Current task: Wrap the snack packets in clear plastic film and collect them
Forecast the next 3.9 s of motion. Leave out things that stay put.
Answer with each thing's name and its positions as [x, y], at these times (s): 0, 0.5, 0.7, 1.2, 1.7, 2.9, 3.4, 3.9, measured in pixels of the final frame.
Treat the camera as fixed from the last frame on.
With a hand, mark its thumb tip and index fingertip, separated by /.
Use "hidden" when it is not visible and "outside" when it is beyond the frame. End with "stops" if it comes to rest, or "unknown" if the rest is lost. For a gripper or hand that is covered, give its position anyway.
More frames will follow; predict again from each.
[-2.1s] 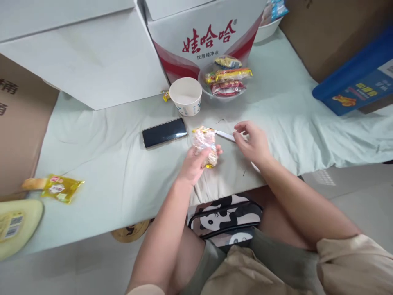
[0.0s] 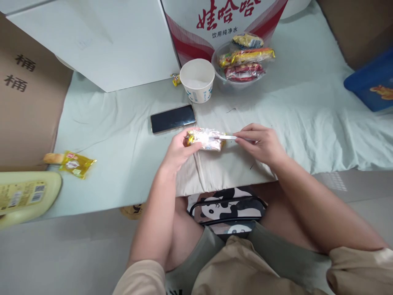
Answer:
yellow snack sticks: [204, 139] [208, 142] [213, 147] [212, 147] [216, 139] [215, 162] [212, 163] [222, 157]
clear plastic film sheet: [206, 138] [206, 140] [208, 143] [207, 144] [215, 139] hidden [211, 169] [198, 165]
white utility knife: [233, 138] [258, 129] stops
left hand: [205, 145]/[201, 131] [209, 148]/[205, 138] [199, 131]/[197, 134] [193, 135]/[187, 129] [181, 132]/[185, 130] unknown
right hand: [237, 139]/[232, 138] [235, 139]/[230, 131] [225, 147]/[220, 145] [229, 148]/[223, 145] [249, 134]/[242, 130] [248, 163]/[242, 137] [225, 169]/[215, 158] [225, 166]/[219, 151]

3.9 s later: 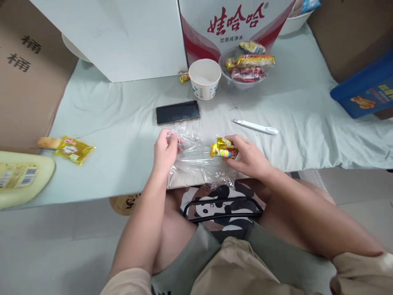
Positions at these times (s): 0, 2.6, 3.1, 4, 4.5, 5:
yellow snack sticks: [223, 149] [133, 21] [117, 33] [237, 65] [265, 67] [297, 40]
clear plastic film sheet: [200, 156] [206, 168] [203, 169] [214, 168] [216, 167] [217, 162]
clear plastic bowl: [243, 68] [113, 59] [76, 41] [231, 58] [231, 64] [231, 64]
red snack packet bundle: [247, 75] [143, 76] [152, 102] stops
yellow and dark snack bundle: [252, 48] [252, 48] [252, 48] [252, 48] [252, 48] [278, 41]
blue and yellow snack bundle: [251, 61] [137, 50] [130, 85] stops
left hand: [177, 133]/[176, 137] [182, 140]/[188, 139] [183, 143]/[188, 139] [190, 142]/[194, 144] [190, 142]/[194, 146] [193, 141]/[196, 145]
right hand: [226, 156]/[221, 142] [124, 30]/[123, 44] [106, 27]/[98, 30] [237, 79]/[236, 77] [259, 83]/[259, 84] unknown

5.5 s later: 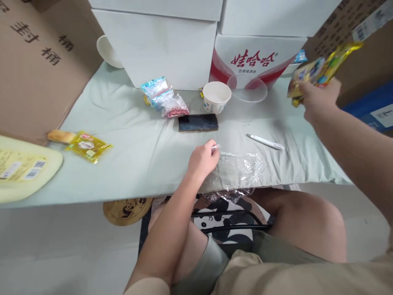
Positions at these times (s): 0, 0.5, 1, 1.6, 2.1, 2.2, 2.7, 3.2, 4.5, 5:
yellow snack sticks: [335, 62] [151, 81] [269, 118] [241, 82] [243, 97] stops
clear plastic film sheet: [236, 175] [226, 173] [231, 173] [236, 164] [228, 161] [225, 159] [237, 158] [225, 151] [235, 147] [228, 151]
yellow and dark snack bundle: [307, 78] [235, 82] [175, 86] stops
left hand: [214, 150]/[216, 151] [207, 149]/[210, 146] [209, 148]/[211, 150] [215, 141]/[216, 144] [213, 135]/[211, 136] [207, 133]/[205, 135] [222, 156]/[221, 150] [213, 164]/[217, 153] [210, 147]/[203, 148] [202, 141]/[199, 145]
right hand: [294, 88]/[302, 78] [157, 94]/[162, 85] [249, 128]/[254, 126] [242, 88]/[250, 78] [236, 160]/[230, 151] [234, 174]/[226, 158] [251, 159]/[244, 145] [245, 186]/[232, 167] [268, 134]/[262, 137] [259, 140]/[258, 133]

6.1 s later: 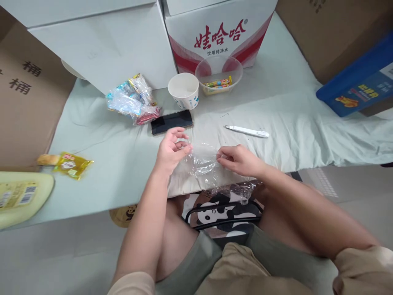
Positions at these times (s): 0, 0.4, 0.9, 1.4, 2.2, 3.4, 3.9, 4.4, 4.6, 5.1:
clear plastic film sheet: [210, 166] [206, 150] [211, 160] [209, 156] [209, 147] [195, 141] [181, 73] hidden hidden hidden
red snack packet bundle: [148, 116] [148, 116] [148, 116] [148, 116] [148, 116] [148, 116] [148, 116] [148, 116] [147, 120] [153, 105]
left hand: [191, 146]/[183, 133] [208, 153]/[206, 149] [196, 154]/[198, 150] [201, 152]/[195, 139] [198, 144]/[197, 142] [200, 150]/[203, 153] [182, 137]/[180, 138] [182, 142]/[181, 146] [186, 146]/[184, 148] [171, 139]/[170, 139]
right hand: [217, 160]/[218, 164] [214, 147]/[217, 146] [222, 148]/[221, 154] [232, 143]/[222, 145] [215, 145]/[219, 146] [194, 152]/[205, 144] [183, 84]/[186, 80] [157, 86]/[167, 89] [151, 126]/[152, 117] [155, 113]/[160, 107]

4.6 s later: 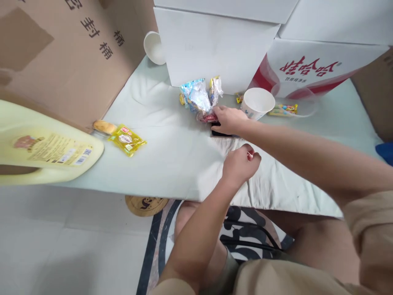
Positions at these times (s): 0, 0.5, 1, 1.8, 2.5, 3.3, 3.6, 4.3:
white utility knife: [307, 159] [307, 159] [307, 159] [307, 159] [307, 159] [294, 155] [293, 163] [308, 156]
red snack packet bundle: [210, 116] [247, 108] [273, 156] [281, 155] [271, 155] [266, 145] [256, 140] [248, 154]
left hand: [256, 155]/[254, 157] [246, 144]/[245, 144] [285, 156]/[265, 143] [287, 156]/[265, 145] [277, 167]/[276, 149] [268, 159]/[272, 153] [267, 151]/[260, 141] [231, 136]/[236, 127]
right hand: [214, 124]/[218, 115] [250, 116]/[256, 112] [304, 174]/[306, 161] [299, 165]/[301, 167] [281, 170]/[272, 155] [303, 163]/[288, 169] [300, 168]/[289, 171] [313, 162]/[301, 162]

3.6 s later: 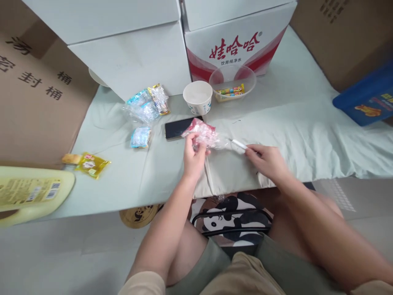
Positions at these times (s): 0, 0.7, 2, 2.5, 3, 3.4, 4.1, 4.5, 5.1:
white utility knife: [241, 146] [254, 135] [232, 140] [243, 134] [238, 136] [234, 140] [240, 132] [224, 143] [254, 131]
red snack packet bundle: [203, 134] [209, 147] [218, 144] [214, 148] [220, 151] [220, 149] [209, 138] [211, 137] [226, 147]
left hand: [209, 143]/[203, 135] [185, 136]/[191, 126] [219, 149]/[216, 144] [207, 150]/[205, 144] [221, 152]/[212, 138] [214, 146]/[216, 138] [208, 140]/[201, 136] [210, 140]/[201, 135] [228, 153]/[216, 142]
right hand: [245, 149]/[242, 154] [257, 140]/[252, 142] [230, 142]/[228, 145] [232, 145]/[233, 139] [228, 148]/[227, 136] [228, 147]/[225, 141] [236, 138]/[232, 139] [223, 148]/[227, 149] [258, 138]/[251, 131]

